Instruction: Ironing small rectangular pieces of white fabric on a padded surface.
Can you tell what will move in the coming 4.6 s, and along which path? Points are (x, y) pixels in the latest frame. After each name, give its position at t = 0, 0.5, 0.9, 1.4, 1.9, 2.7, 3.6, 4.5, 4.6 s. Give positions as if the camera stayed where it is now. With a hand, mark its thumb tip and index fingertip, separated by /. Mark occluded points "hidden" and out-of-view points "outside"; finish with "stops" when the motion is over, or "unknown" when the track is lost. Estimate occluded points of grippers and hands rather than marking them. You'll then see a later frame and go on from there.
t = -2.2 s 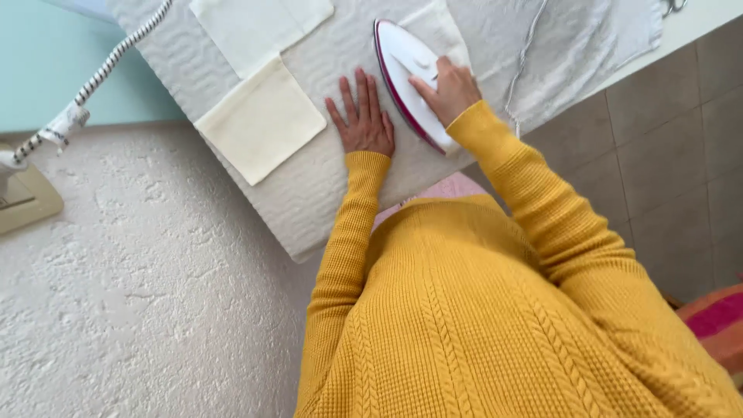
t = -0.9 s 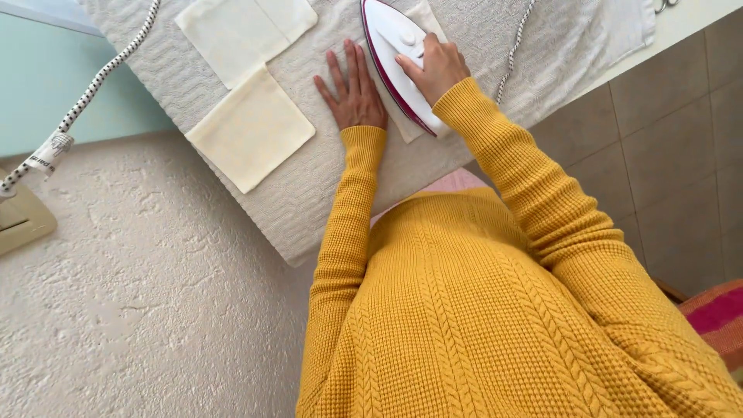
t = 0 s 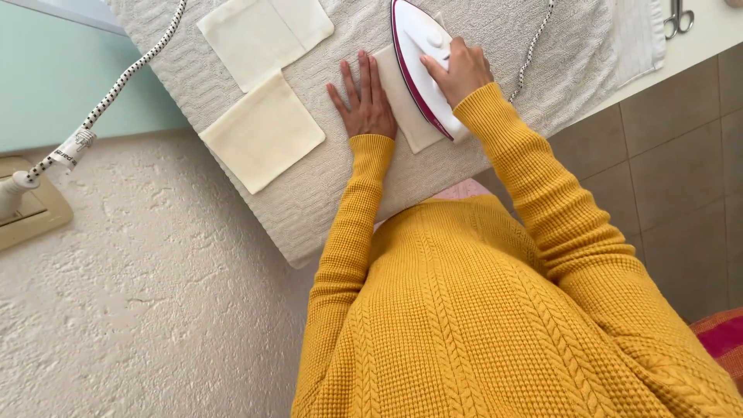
white and magenta iron: (431, 67) (437, 68) (437, 59) (438, 57) (464, 62) (427, 102) (439, 106) (441, 101) (444, 100)
left hand: (382, 87)/(370, 56) (402, 82)/(382, 50) (401, 83)/(382, 51) (401, 84)/(381, 52) (389, 89)/(371, 56) (397, 127)/(387, 97) (399, 123)/(381, 93) stops
right hand: (423, 57)/(448, 53) (428, 59)/(455, 56) (428, 48)/(459, 42) (431, 43)/(461, 38) (454, 49)/(482, 50) (422, 96)/(443, 99) (434, 100)/(456, 97) (437, 88)/(460, 91) (442, 92)/(468, 90)

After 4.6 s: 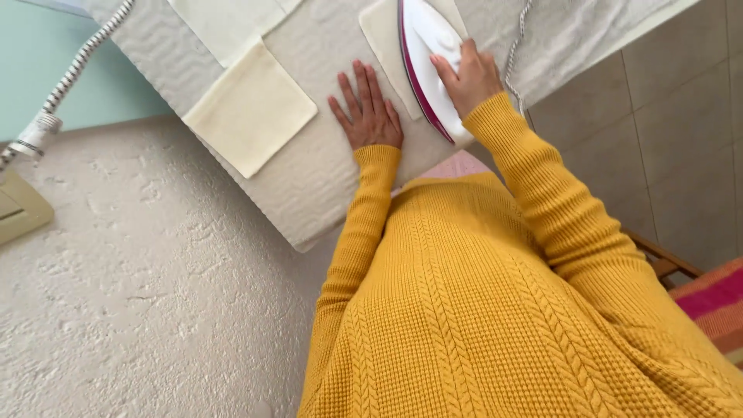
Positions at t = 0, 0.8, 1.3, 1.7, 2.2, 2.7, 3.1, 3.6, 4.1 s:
white and magenta iron: (435, 67) (448, 64) (453, 64) (456, 58) (464, 60) (475, 61) (457, 74) (418, 90) (414, 80)
right hand: (433, 58)/(461, 54) (445, 53)/(472, 57) (451, 49)/(474, 56) (453, 45)/(480, 44) (461, 43)/(488, 47) (475, 41)/(495, 47) (454, 70)/(475, 74) (412, 79)/(437, 71) (408, 72)/(433, 70)

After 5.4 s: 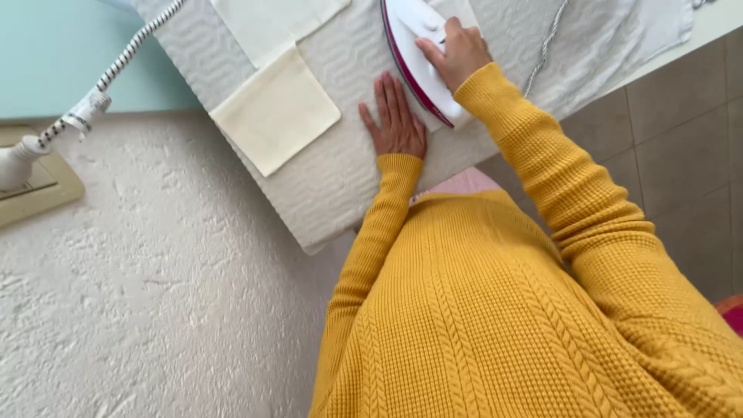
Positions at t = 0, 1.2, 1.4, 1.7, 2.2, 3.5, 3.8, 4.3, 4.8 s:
white and magenta iron: (424, 53) (432, 62) (432, 50) (431, 47) (439, 53) (459, 26) (463, 25) (453, 77) (438, 90)
left hand: (414, 116)/(393, 80) (412, 111)/(391, 77) (412, 109)/(392, 73) (412, 110)/(390, 75) (402, 68)/(392, 30) (407, 69)/(391, 31) (404, 65)/(390, 28) (387, 100)/(373, 67) (399, 113)/(383, 81)
right hand: (421, 44)/(449, 39) (426, 52)/(453, 48) (425, 39)/(455, 33) (424, 22)/(452, 17) (434, 41)/(465, 35) (456, 5)/(483, 4) (463, 11)/(490, 6) (456, 76)/(475, 71) (436, 87)/(458, 81)

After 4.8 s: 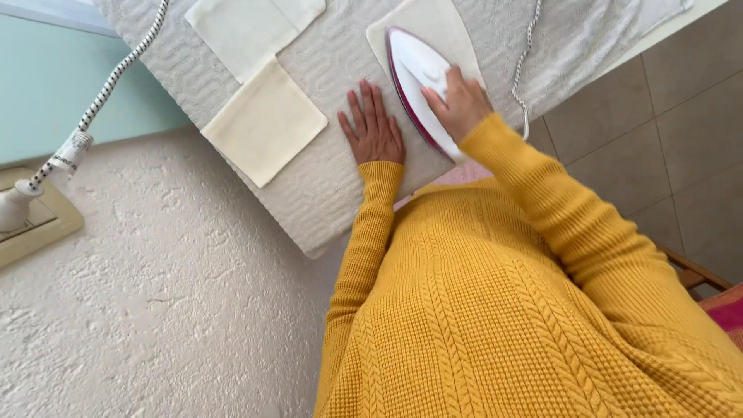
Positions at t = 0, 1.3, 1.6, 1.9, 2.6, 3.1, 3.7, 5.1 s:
white and magenta iron: (426, 92) (422, 71) (428, 67) (438, 67) (465, 68) (524, 26) (538, 8) (531, 12)
small white fabric rectangle: (426, 56) (426, 56) (426, 56) (426, 56) (426, 56) (414, 75) (451, 46) (397, 74)
left hand: (390, 117)/(371, 87) (387, 117)/(367, 87) (386, 117)/(366, 87) (385, 117)/(365, 87) (378, 101)/(354, 74) (385, 46)/(356, 32) (404, 25)/(391, 18) (411, 120)/(401, 108)
right hand: (424, 89)/(446, 80) (417, 58)/(441, 61) (425, 57)/(448, 56) (435, 53)/(458, 53) (462, 58)/(486, 61) (527, 13)/(547, 14) outside (433, 96)/(437, 90)

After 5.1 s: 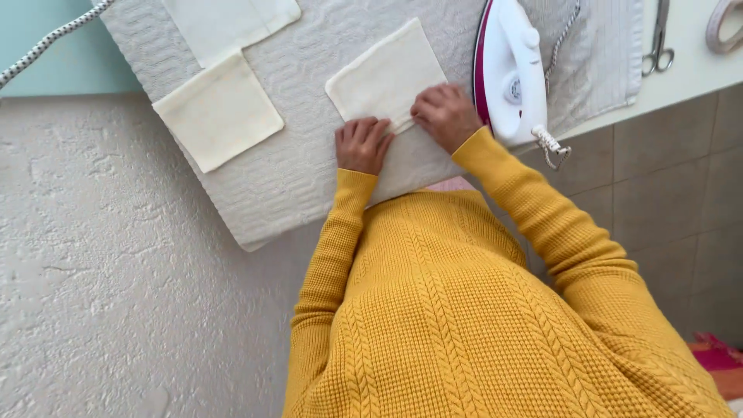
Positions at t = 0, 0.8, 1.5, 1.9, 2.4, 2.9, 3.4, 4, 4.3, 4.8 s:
small white fabric rectangle: (389, 84) (386, 92) (389, 92) (390, 95) (389, 93) (400, 88) (405, 87) stops
left hand: (392, 134)/(385, 121) (394, 136)/(392, 124) (400, 135)/(398, 124) (402, 140)/(403, 130) (399, 140)/(402, 128) (399, 72)/(386, 54) (383, 62)/(370, 57) (404, 116)/(399, 86) (409, 99)/(416, 61) (424, 78)/(424, 32)
right hand: (416, 116)/(420, 111) (414, 122)/(413, 120) (414, 127)/(412, 121) (414, 129)/(413, 123) (429, 125)/(418, 118) (423, 136)/(414, 119) stops

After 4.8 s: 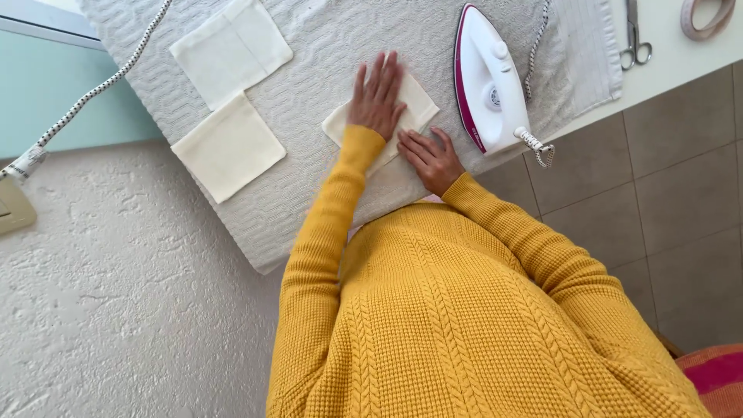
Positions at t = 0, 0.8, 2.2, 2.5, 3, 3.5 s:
white and magenta iron: (490, 78) (475, 79) (388, 110) (381, 115) (379, 117) (389, 129)
small white fabric rectangle: (382, 117) (358, 128) stops
left hand: (405, 102)/(399, 60) (402, 156)/(390, 123) (373, 169)/(357, 148) (361, 169)/(349, 152) (362, 169)/(352, 150) (368, 170)/(336, 141)
right hand: (411, 158)/(401, 144) (466, 82)/(476, 86) (369, 113)/(396, 107) (363, 121)/(389, 109) (360, 122)/(385, 111) (368, 134)/(387, 116)

